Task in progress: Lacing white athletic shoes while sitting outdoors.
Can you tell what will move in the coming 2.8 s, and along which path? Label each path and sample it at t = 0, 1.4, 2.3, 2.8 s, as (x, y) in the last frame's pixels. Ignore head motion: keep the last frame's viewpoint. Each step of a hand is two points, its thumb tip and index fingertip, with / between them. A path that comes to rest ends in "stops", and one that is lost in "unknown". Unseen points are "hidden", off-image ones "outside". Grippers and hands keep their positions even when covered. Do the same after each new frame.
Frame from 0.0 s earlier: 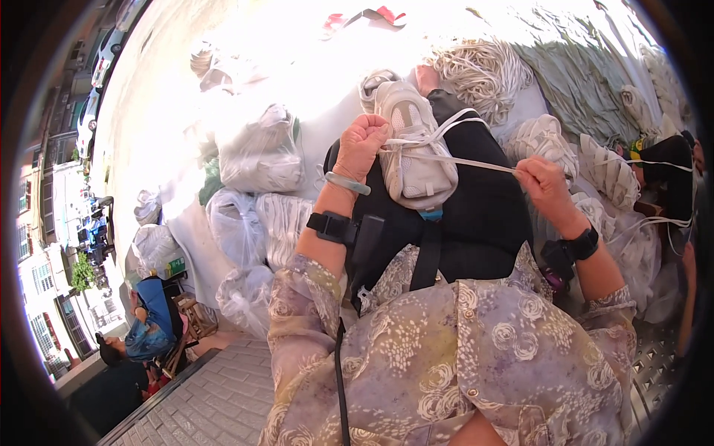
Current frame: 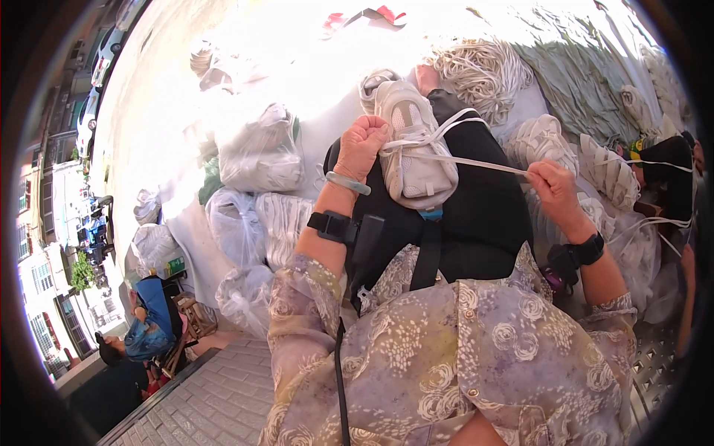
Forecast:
white flat shoelace: (446, 155) (404, 138) (436, 131) (436, 123)
left hand: (386, 126)/(386, 124) (393, 164)/(388, 165) (426, 151)/(419, 152) (425, 142)/(417, 142)
right hand: (532, 174)/(533, 174) (418, 153)/(418, 149) (436, 167)/(439, 148) (432, 144)/(433, 144)

